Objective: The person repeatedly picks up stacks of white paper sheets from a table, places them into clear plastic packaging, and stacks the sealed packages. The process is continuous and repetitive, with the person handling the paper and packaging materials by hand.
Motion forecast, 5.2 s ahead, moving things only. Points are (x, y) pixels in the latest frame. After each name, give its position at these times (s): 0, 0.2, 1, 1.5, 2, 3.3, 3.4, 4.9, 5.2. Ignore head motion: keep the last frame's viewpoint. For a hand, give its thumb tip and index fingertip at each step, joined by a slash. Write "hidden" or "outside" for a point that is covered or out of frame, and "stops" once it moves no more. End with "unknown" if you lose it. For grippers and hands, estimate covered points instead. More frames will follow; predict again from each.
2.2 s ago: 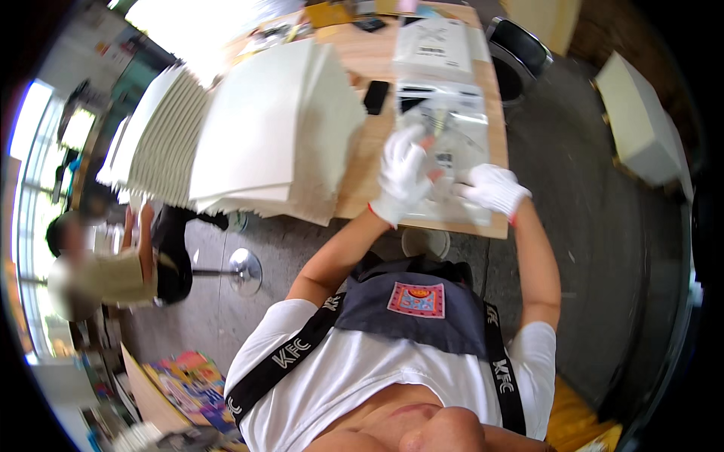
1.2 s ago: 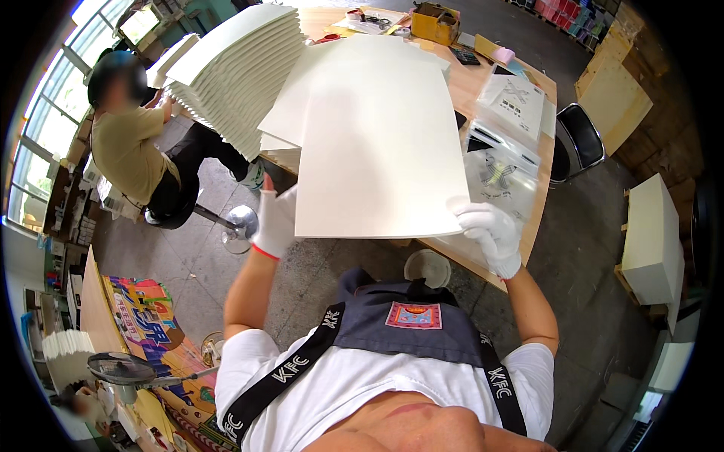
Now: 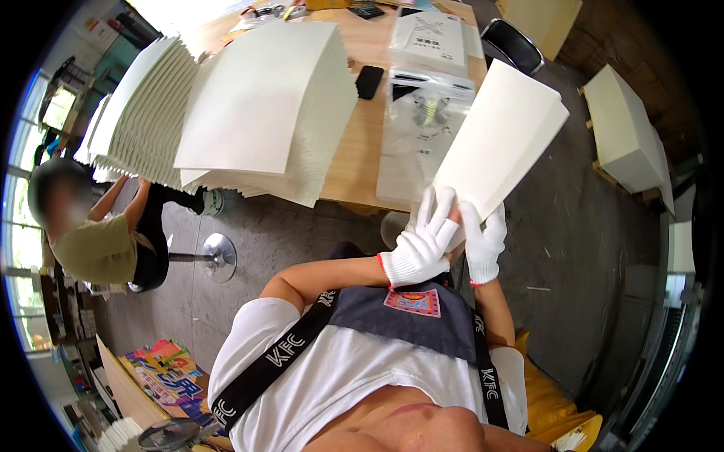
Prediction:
stack of white paper sheets: (498, 145) (516, 181) (470, 197) (469, 211) (436, 171) (418, 178) (420, 174) (428, 32) (427, 34)
clear printed plastic bag: (424, 124) (424, 124) (446, 125) (468, 138) (441, 138) (418, 182) (421, 178) (427, 37) (426, 38)
left hand: (447, 252)/(457, 205) (446, 225)/(456, 182) (439, 112)/(457, 104) (428, 217)/(444, 217) (444, 202)/(454, 203) (364, 228)/(358, 224) (373, 227)/(372, 223) (388, 63)/(381, 57) (416, 89)/(415, 79)
right hand: (460, 207)/(473, 192) (492, 232)/(500, 224) (480, 256)/(490, 250) (488, 217)/(477, 216) (434, 213)/(441, 197) (455, 243)/(451, 242) (450, 236)/(443, 236) (452, 63)/(454, 67) (473, 99)/(473, 93)

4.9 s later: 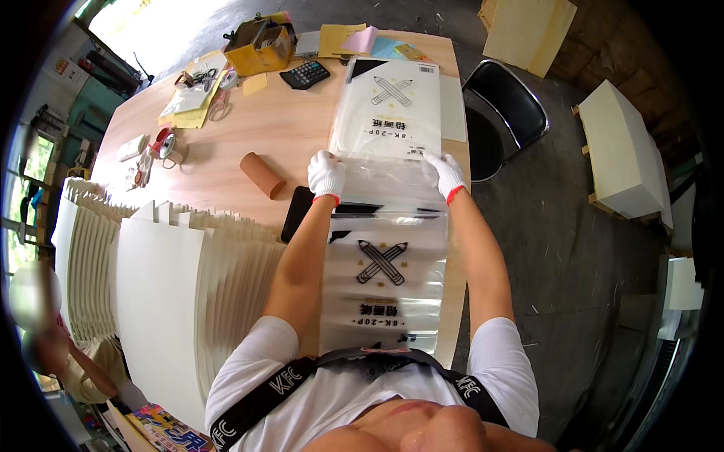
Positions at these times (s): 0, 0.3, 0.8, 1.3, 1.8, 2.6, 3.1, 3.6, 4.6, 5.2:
stack of white paper sheets: (162, 311) (162, 311) (162, 311) (162, 311) (162, 311) (162, 311) (166, 314) (216, 354) (436, 389) (398, 401)
clear printed plastic bag: (382, 288) (382, 288) (381, 289) (382, 300) (376, 303) (370, 343) (311, 421) (311, 421) (311, 421) (358, 394)
left hand: (339, 164)/(330, 154) (365, 234)/(362, 223) (372, 339)/(369, 332) (369, 334)/(366, 329) (369, 314)/(372, 313) (375, 360)/(377, 346) (298, 410)/(294, 407) (186, 402)/(207, 397) (372, 451)/(363, 437) (376, 353)/(391, 334)
right hand: (426, 154)/(429, 153) (446, 241)/(448, 220) (412, 366)/(411, 349) (402, 385)/(399, 370) (393, 326)/(385, 321) (370, 354)/(374, 336) (229, 429)/(206, 423) outside (377, 438)/(382, 425) (413, 430)/(421, 429)

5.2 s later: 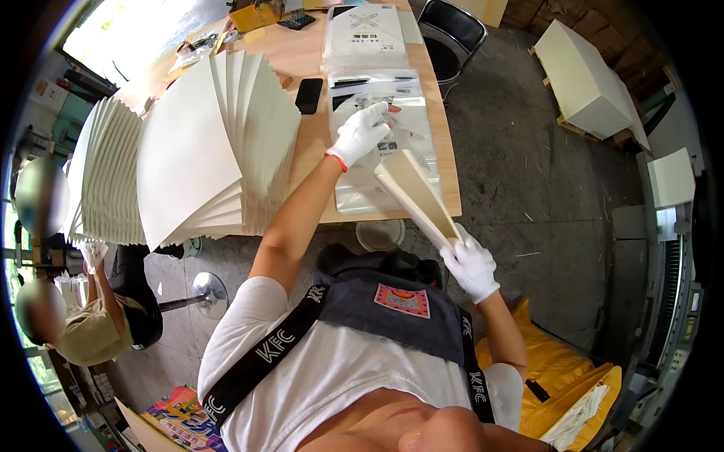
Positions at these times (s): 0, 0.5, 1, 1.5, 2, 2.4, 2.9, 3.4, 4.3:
stack of white paper sheets: (421, 203) (410, 174) (373, 188) (376, 196) (378, 177) (383, 174) (414, 17) (371, 3) (367, 31)
clear printed plastic bag: (381, 138) (391, 140) (365, 154) (375, 190) (379, 186) (383, 181) (413, 23) (370, 8) (367, 36)
left hand: (387, 128)/(395, 113) (409, 209)/(419, 210) (387, 221)/(396, 213) (339, 263)/(332, 263) (328, 264)/(323, 260) (357, 224)/(355, 225) (388, 106)/(367, 87) (354, 168)/(349, 156) (375, 175)/(372, 169)
right hand: (446, 251)/(453, 249) (421, 191)/(421, 181) (418, 203)/(430, 186) (429, 267)/(438, 266) (438, 271)/(442, 278) (418, 238)/(409, 238) (439, 85)/(428, 74) (408, 37)/(405, 36) (437, 151)/(434, 143)

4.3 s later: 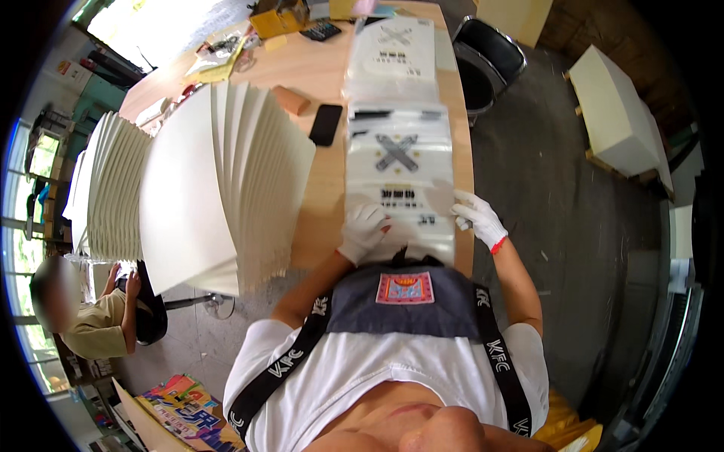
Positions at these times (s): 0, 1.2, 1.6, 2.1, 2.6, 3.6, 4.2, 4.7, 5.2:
stack of white paper sheets: (183, 190) (183, 190) (183, 190) (183, 190) (183, 193) (294, 186) (493, 274) (505, 283) (453, 268)
clear printed plastic bag: (398, 181) (404, 196) (402, 186) (373, 214) (373, 214) (373, 214) (405, 225) (410, 222) (430, 240)
left hand: (387, 224)/(384, 217) (408, 178)/(418, 163) (404, 205)/(410, 187) (271, 290)/(260, 286) (268, 293)/(257, 285) (328, 346)/(274, 297) (434, 210)/(440, 183) (452, 262)/(451, 235) (429, 219)/(443, 190)
right hand: (456, 207)/(455, 193) (429, 235)/(424, 229) (400, 220)/(394, 204) (253, 233)/(273, 240) (225, 226)/(245, 237) (291, 320)/(288, 264) (485, 312)/(491, 300) (495, 317)/(502, 306) (465, 316)/(475, 314)

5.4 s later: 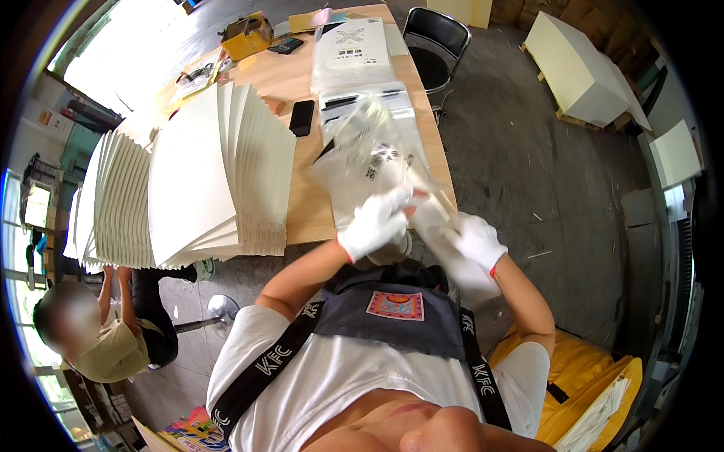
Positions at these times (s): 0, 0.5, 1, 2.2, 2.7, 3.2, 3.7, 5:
stack of white paper sheets: (436, 220) (413, 163) (387, 206) (371, 210) (380, 143) (382, 37) outside (350, 50)
clear printed plastic bag: (379, 164) (401, 148) (385, 192) (371, 215) (377, 155) (376, 47) outside (350, 57)
clear printed plastic bag: hidden hidden hidden hidden hidden (382, 181) (382, 181) (375, 157)
left hand: (406, 210)/(420, 197) (443, 215)/(451, 213) (370, 246)/(372, 239) (337, 278)/(330, 278) (310, 248)/(304, 250) (406, 145)/(404, 142) (385, 141)/(376, 144) (386, 209)/(386, 205)
right hand: (447, 230)/(452, 232) (404, 175)/(407, 155) (433, 233)/(443, 235) (431, 246)/(440, 249) (419, 191)/(416, 181) (417, 96)/(419, 88) outside (446, 197)/(442, 192)

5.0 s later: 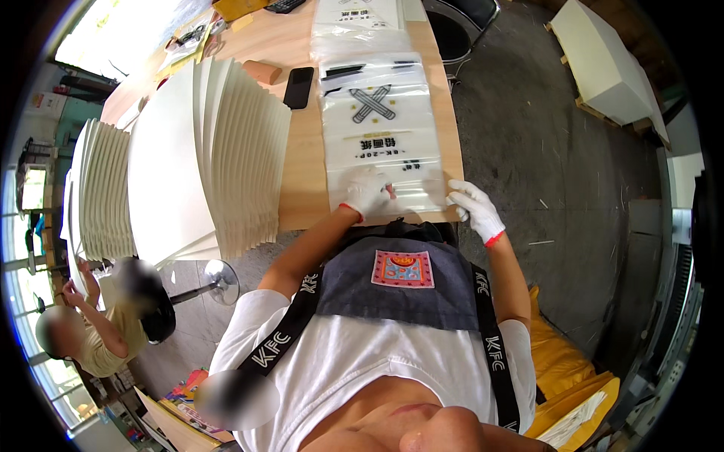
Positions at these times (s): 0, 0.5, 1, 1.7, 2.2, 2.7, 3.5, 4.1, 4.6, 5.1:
stack of white paper sheets: (170, 164) (170, 164) (170, 164) (170, 164) (173, 166) (232, 198) (313, 132) (457, 220) (420, 198) (385, 180)
clear printed plastic bag: (379, 133) (382, 134) (382, 141) (361, 135) (361, 135) (361, 135) (361, 135) (375, 145) (395, 144) (371, 145)
left hand: (388, 196)/(387, 191) (392, 175)/(385, 181) (374, 117)/(382, 98) (343, 229)/(334, 214) (257, 254)/(242, 249) (212, 284)/(215, 264) (346, 301)/(296, 245) (393, 143)/(398, 111) (392, 233)/(408, 232) (390, 197)/(399, 191)
right hand: (455, 194)/(451, 185) (412, 210)/(403, 208) (408, 180)/(410, 189) (384, 183)/(394, 182) (202, 203)/(230, 212) (291, 263)/(319, 276) (310, 254)/(308, 213) (459, 264)/(472, 252) (435, 196)/(428, 195) (383, 221)/(388, 202)

